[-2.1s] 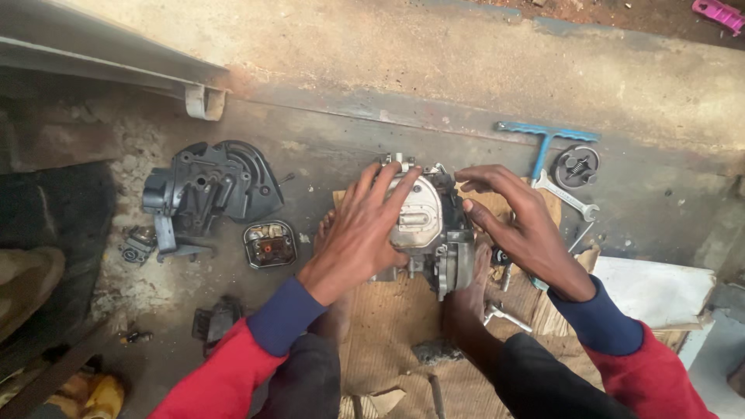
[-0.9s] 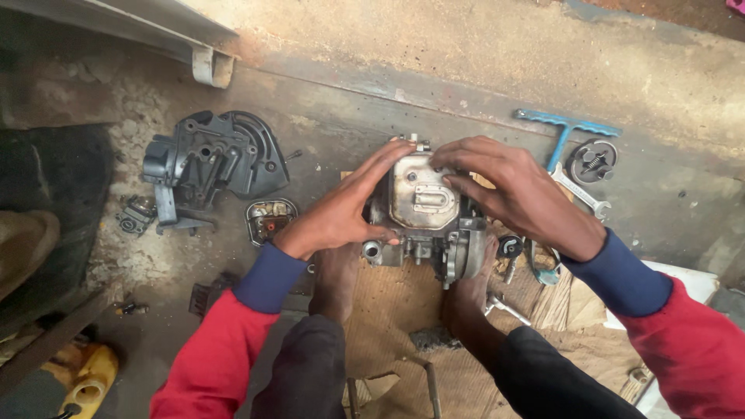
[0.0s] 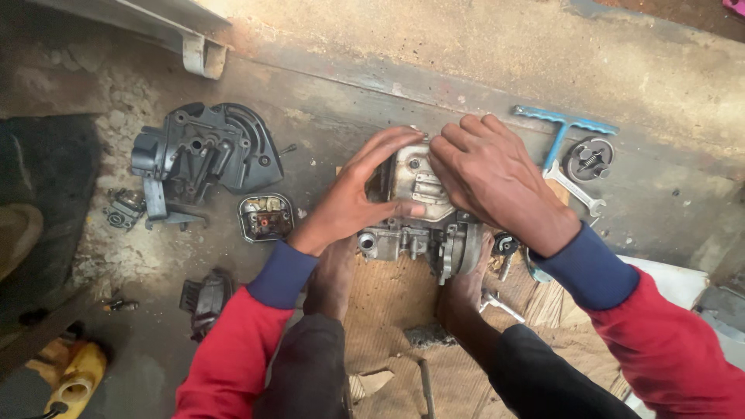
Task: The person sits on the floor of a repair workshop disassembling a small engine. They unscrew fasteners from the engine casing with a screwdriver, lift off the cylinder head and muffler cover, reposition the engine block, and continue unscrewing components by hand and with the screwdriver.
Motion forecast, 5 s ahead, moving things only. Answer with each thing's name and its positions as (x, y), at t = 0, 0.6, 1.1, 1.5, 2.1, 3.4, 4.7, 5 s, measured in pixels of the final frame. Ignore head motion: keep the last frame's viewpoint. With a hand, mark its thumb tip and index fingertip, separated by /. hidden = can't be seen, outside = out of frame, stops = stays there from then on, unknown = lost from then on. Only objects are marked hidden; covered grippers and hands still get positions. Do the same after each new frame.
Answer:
left hand: (422, 213)/(420, 138) (418, 174)/(404, 165) (423, 180)/(419, 156) (417, 177)/(421, 161) (421, 173)/(408, 152) (420, 181)/(420, 160) (413, 174)/(418, 165) (424, 175)/(414, 162)
right hand: (433, 163)/(444, 156) (435, 170)/(439, 157) (438, 173)/(455, 154) (435, 187)/(435, 146) (432, 169)/(440, 156) (428, 175)/(419, 153) (432, 169)/(438, 156) (447, 182)/(435, 152)

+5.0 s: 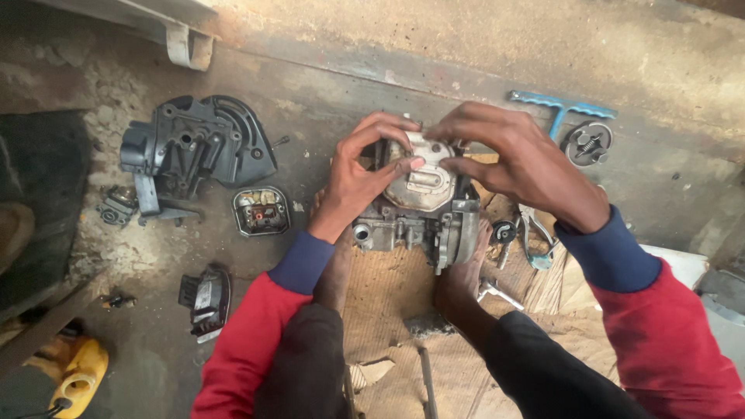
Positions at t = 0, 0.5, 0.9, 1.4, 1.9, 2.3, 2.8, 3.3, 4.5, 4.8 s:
left hand: (420, 164)/(409, 151) (414, 172)/(412, 145) (411, 172)/(420, 147) (423, 222)/(420, 134) (424, 226)/(418, 130) (434, 219)/(424, 126) (437, 214)/(418, 124) (441, 213)/(425, 126) (444, 209)/(411, 106) (445, 212)/(421, 109)
right hand: (442, 171)/(429, 140) (434, 166)/(443, 138) (430, 158)/(439, 146) (435, 165)/(430, 132) (430, 151)/(440, 139) (440, 159)/(446, 123) (428, 144)/(445, 137) (465, 154)/(442, 140) (415, 155)/(406, 139) (423, 159)/(403, 137)

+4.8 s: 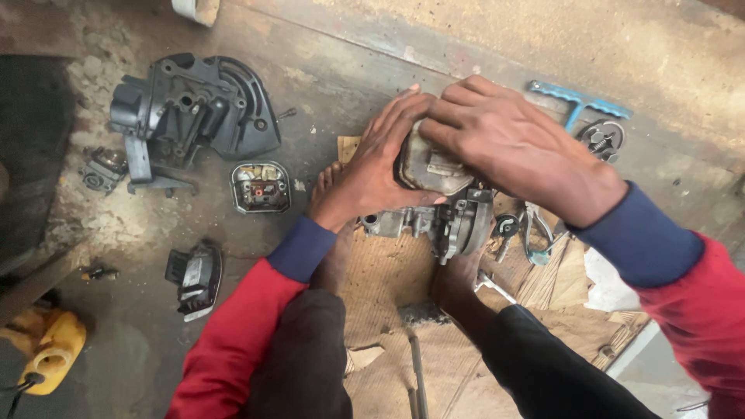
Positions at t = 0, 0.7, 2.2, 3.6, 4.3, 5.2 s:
left hand: (452, 202)/(437, 92) (425, 184)/(427, 105) (429, 186)/(434, 100) (423, 187)/(442, 107) (423, 187)/(442, 108) (438, 144)/(428, 128)
right hand: (439, 145)/(419, 120) (439, 151)/(415, 127) (437, 148)/(416, 130) (469, 145)/(453, 123) (471, 142)/(454, 127) (456, 145)/(450, 124)

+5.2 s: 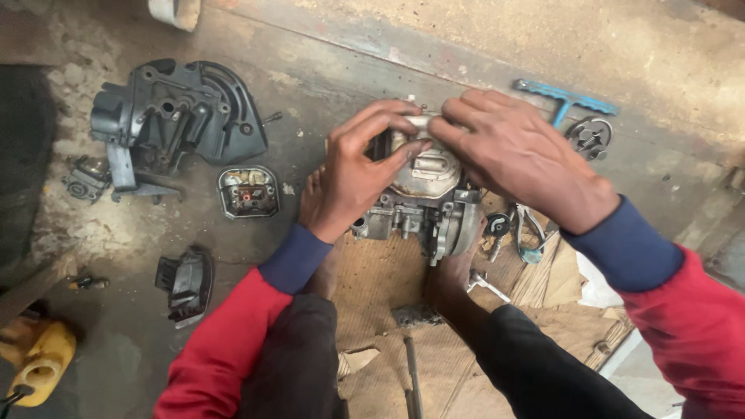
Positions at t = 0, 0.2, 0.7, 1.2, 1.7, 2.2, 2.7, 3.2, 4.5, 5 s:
small engine block with silver cover: (420, 186) (420, 186) (422, 184) (422, 182) (421, 184) (420, 185) (403, 202) (418, 202) stops
teal T-handle screwdriver: (530, 255) (530, 255) (530, 255) (529, 252) (597, 216) (518, 165) (469, 142) (415, 116) (425, 161) (407, 136)
metal pliers: (523, 219) (523, 219) (523, 219) (523, 214) (491, 204) stops
left hand: (426, 145)/(415, 129) (419, 147)/(410, 137) (419, 145)/(402, 131) (418, 143)/(402, 143) (420, 151)/(416, 129) (417, 152)/(413, 139) (416, 156)/(410, 142) (410, 154)/(418, 129) (410, 151)/(421, 120) (417, 151)/(425, 126)
right hand: (444, 145)/(437, 124) (431, 135)/(454, 126) (450, 146)/(474, 142) (513, 243)/(529, 222) (583, 216)/(596, 199) (527, 170)/(528, 152) (449, 239)/(388, 184) (429, 164)/(387, 86) (421, 159)/(381, 104) (409, 177)/(373, 112)

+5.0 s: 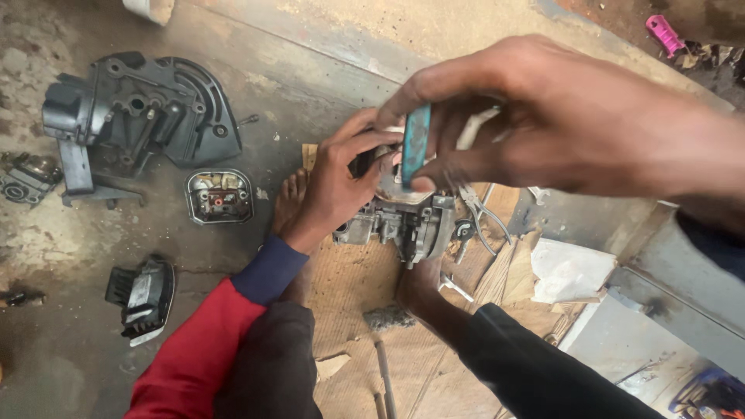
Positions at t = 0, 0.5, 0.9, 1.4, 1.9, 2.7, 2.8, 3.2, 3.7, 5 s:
teal T-handle screwdriver: (416, 145) (409, 136) (426, 139) (421, 139) (441, 134) (419, 143) (422, 128) (416, 127) (438, 136) (419, 151)
right hand: (407, 183)/(370, 120) (414, 161)/(411, 107) (417, 168)/(422, 112) (387, 151)/(382, 92) (435, 169)/(417, 131) (420, 150)/(400, 96) (408, 166)/(397, 109) (421, 158)/(408, 112) (415, 131)/(404, 81) (404, 175)/(391, 125)

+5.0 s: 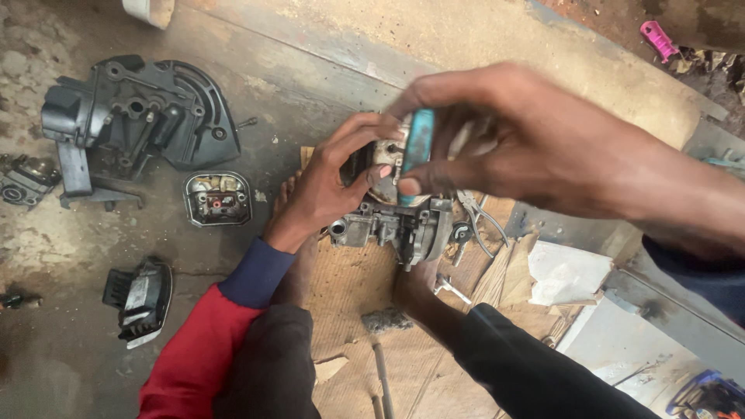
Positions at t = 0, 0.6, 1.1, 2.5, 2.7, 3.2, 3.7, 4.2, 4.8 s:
teal T-handle screwdriver: (417, 154) (409, 112) (419, 140) (426, 145) (418, 128) (420, 105) (422, 124) (461, 94) (456, 116)
left hand: (389, 170)/(400, 138) (393, 171)/(404, 137) (388, 172)/(402, 139) (389, 170)/(400, 139) (390, 169)/(396, 136) (391, 170)/(401, 139) (390, 157)/(415, 139) (424, 142)/(446, 115) (420, 137)/(441, 122)
right hand: (401, 177)/(389, 129) (425, 138)/(410, 79) (405, 161)/(383, 117) (419, 181)/(393, 115) (409, 142)/(412, 93) (433, 135)/(429, 85) (424, 155)/(416, 119) (474, 104)/(476, 68) (473, 135)/(461, 92)

